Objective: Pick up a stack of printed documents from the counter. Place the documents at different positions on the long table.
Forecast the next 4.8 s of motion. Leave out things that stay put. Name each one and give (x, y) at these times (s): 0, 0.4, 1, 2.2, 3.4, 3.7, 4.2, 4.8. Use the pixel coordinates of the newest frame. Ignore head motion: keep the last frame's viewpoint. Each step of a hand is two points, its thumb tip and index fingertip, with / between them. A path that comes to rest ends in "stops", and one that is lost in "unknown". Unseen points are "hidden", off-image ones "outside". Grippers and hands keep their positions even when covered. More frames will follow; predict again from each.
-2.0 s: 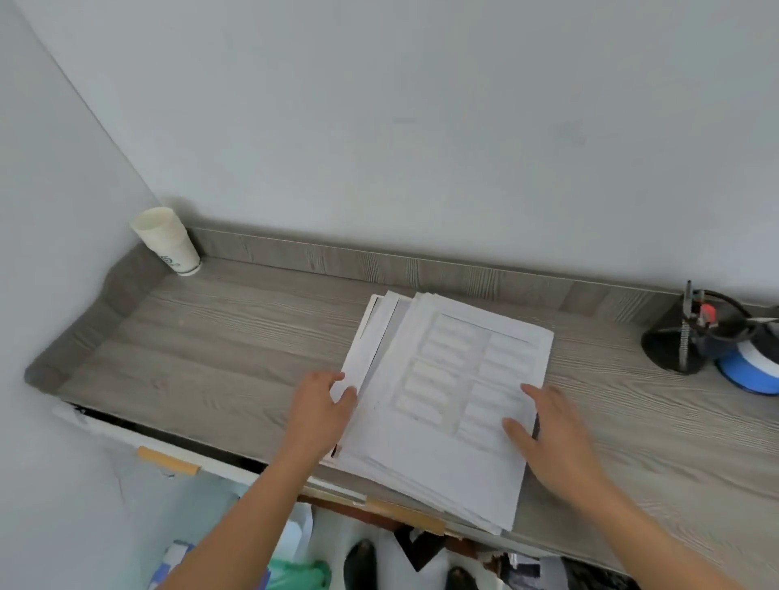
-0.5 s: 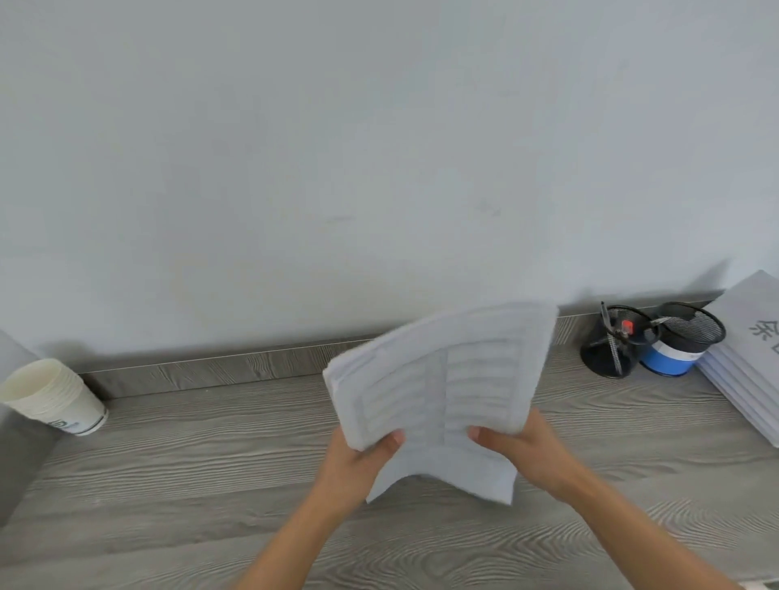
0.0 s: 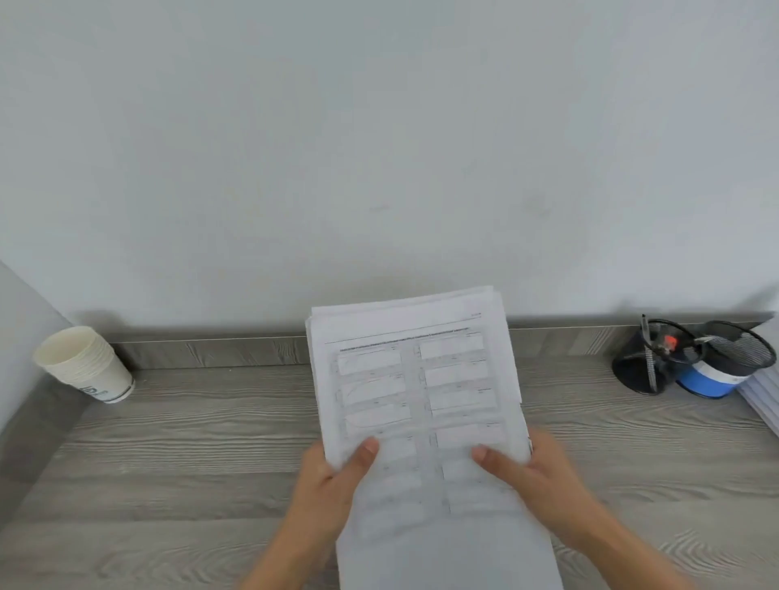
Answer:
stack of printed documents: (428, 450) (386, 537) hidden hidden hidden hidden hidden hidden
sheets with grid form: (432, 450) (391, 532) outside hidden hidden hidden hidden hidden
left hand: (375, 441)/(386, 424) (320, 583)/(321, 546) unknown
right hand: (471, 452)/(461, 435) (433, 511)/(415, 487) outside unknown

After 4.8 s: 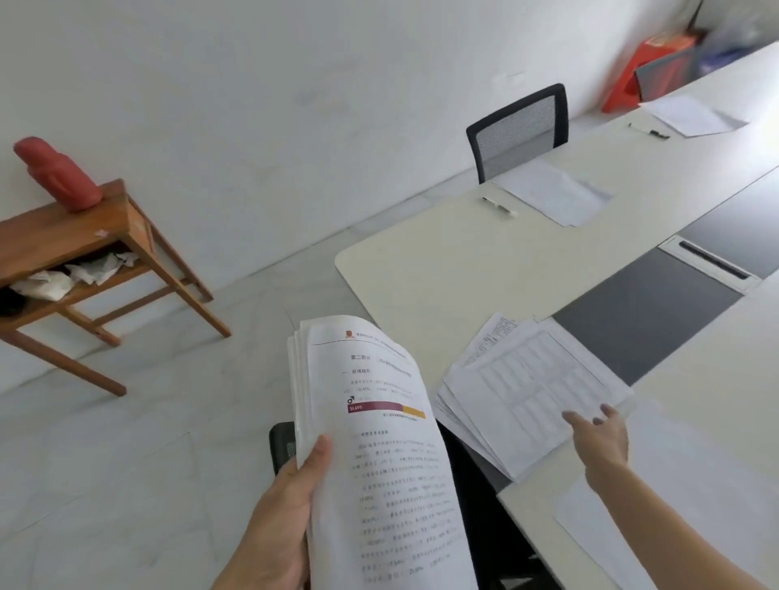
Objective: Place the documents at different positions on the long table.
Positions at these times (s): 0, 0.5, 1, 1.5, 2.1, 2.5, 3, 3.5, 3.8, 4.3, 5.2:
stack of printed documents: (383, 462) outside outside outside outside outside outside outside outside outside outside
sheets with maroon and yellow bar: (389, 462) outside outside hidden hidden outside outside outside outside outside outside
left hand: (331, 439)/(361, 433) (460, 530)/(499, 536) outside unknown
right hand: (562, 411)/(595, 410) outside unknown

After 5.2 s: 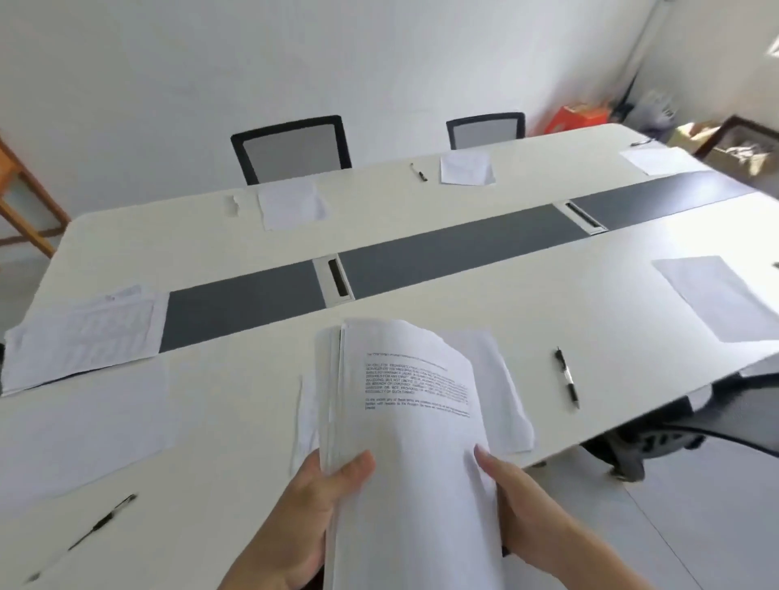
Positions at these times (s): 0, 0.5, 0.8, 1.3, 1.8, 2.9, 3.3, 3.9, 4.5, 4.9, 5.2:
stack of printed documents: (410, 462) outside outside outside outside outside (759, 327) (777, 305) (761, 345) outside outside
sheets with short paragraph: (416, 462) outside outside outside outside (737, 289) (666, 330) (668, 301) (670, 270) stops
blank white sheet: hidden hidden hidden hidden hidden outside outside outside (706, 320) (745, 282) (745, 282)
sheets with technical diagram: hidden hidden hidden hidden hidden hidden hidden hidden (767, 342) outside outside
left hand: (374, 466)/(383, 442) (777, 570)/(744, 556) outside outside outside outside/(775, 299) (751, 320)/(739, 320) outside/(772, 283) (756, 337)/(732, 336) outside outside
right hand: (460, 457)/(440, 470) outside outside outside outside (765, 280)/(759, 279) (696, 318)/(685, 316) outside (705, 325)/(693, 326) (758, 325)/(741, 324) (744, 337)/(736, 343)

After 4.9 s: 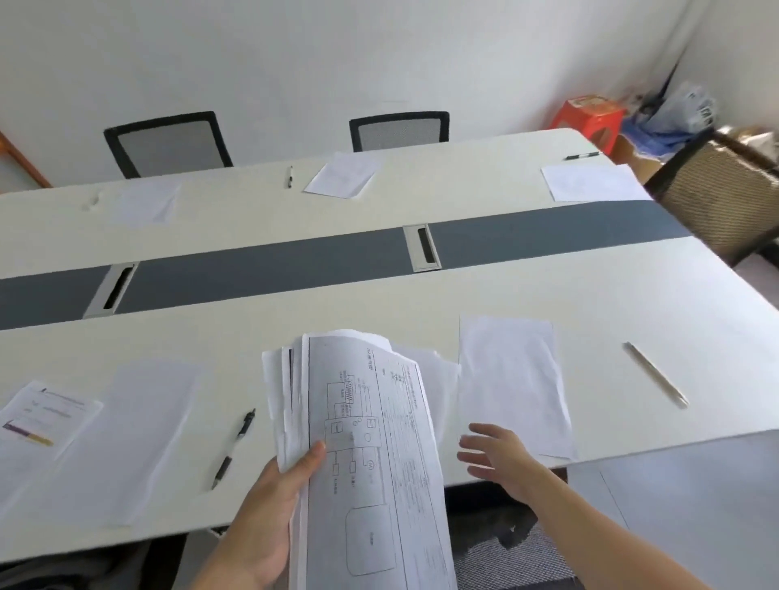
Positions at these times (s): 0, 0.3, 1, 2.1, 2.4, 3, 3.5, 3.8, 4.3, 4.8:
stack of printed documents: (363, 468) (393, 481) (317, 447) (349, 432) (285, 450) (202, 484) (265, 455) (451, 454) outside outside
blank white sheet: (432, 383) (432, 383) (429, 406) hidden hidden hidden hidden hidden hidden hidden
sheets with technical diagram: (375, 468) (396, 482) (333, 453) (363, 433) (347, 434) (388, 424) (394, 404) stops
sheets with dense Chinese text: hidden hidden hidden hidden hidden (213, 478) (275, 452) (475, 460) outside outside
left hand: (324, 443)/(332, 432) (359, 458)/(350, 454) (288, 428)/(296, 419) (281, 397)/(290, 391) (240, 416)/(260, 409) (170, 471)/(191, 463) (254, 436)/(265, 436) (435, 445)/(443, 437) outside outside
right hand: (462, 441)/(468, 431) (455, 451)/(465, 453) (468, 396)/(460, 389) (430, 371)/(408, 395) (389, 387)/(381, 412) (432, 407)/(426, 423) (437, 408)/(450, 401) (501, 451)/(467, 458) outside outside

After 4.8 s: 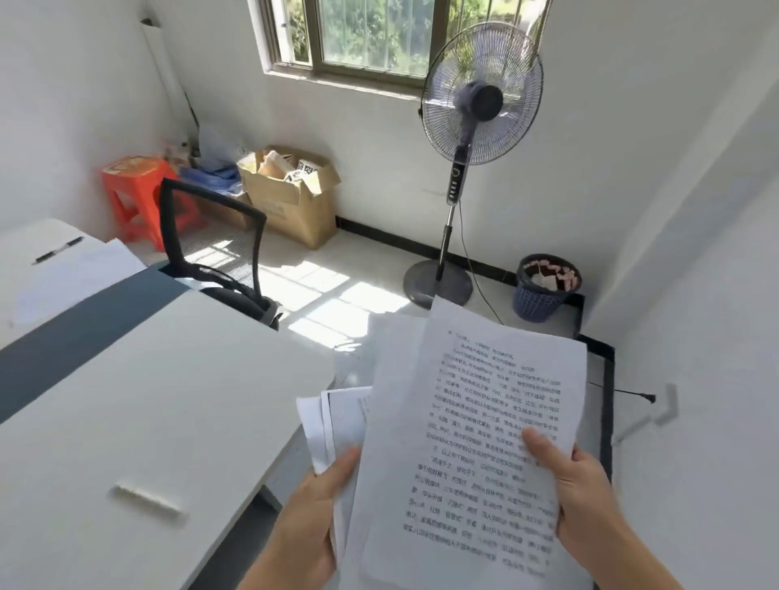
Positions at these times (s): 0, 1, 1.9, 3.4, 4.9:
stack of printed documents: (353, 468) (359, 212) (193, 234) (136, 176) (48, 111)
sheets with dense Chinese text: (481, 456) (387, 211) (217, 234) (102, 334) (102, 334)
sheets with gray two-column text: hidden hidden (198, 232) (141, 173) (86, 118)
left hand: (361, 451)/(380, 436) (340, 197)/(343, 202) (193, 224)/(177, 248) (106, 163)/(107, 172) (50, 106)/(44, 113)
right hand: (524, 434)/(515, 426) (404, 187)/(397, 196) (222, 213)/(226, 218) (138, 163)/(141, 182) (85, 98)/(85, 108)

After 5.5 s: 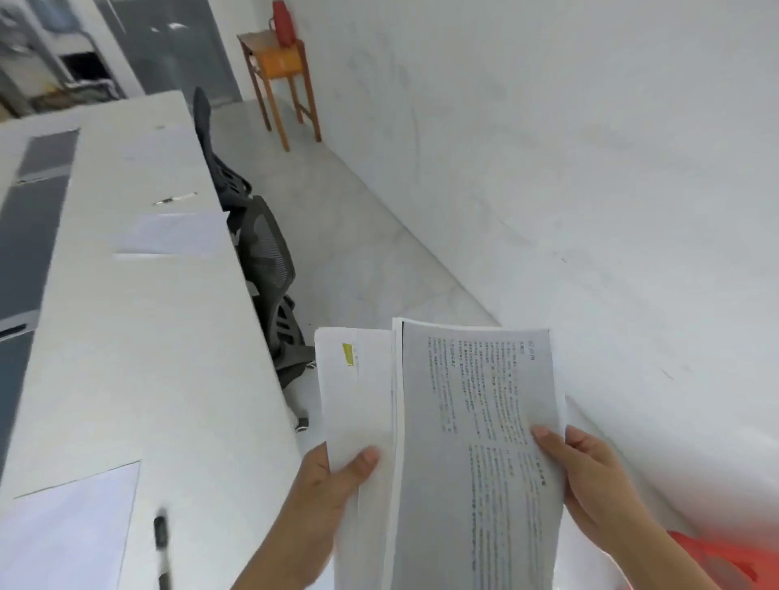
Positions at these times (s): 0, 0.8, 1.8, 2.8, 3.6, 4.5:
stack of printed documents: (365, 462) (288, 284) (136, 322) (140, 240) (293, 122) (282, 94)
sheets with gray two-column text: (477, 462) (382, 271) (185, 285) hidden (220, 167) hidden
left hand: (379, 453)/(391, 443) (248, 284)/(265, 281) (84, 341)/(98, 335) (101, 242)/(116, 252) (268, 139)/(272, 134) (252, 89)/(258, 88)
right hand: (538, 430)/(520, 433) (398, 249)/(392, 257) (192, 265)/(194, 271) (117, 188)/(114, 191) (320, 95)/(312, 102) (297, 70)/(294, 78)

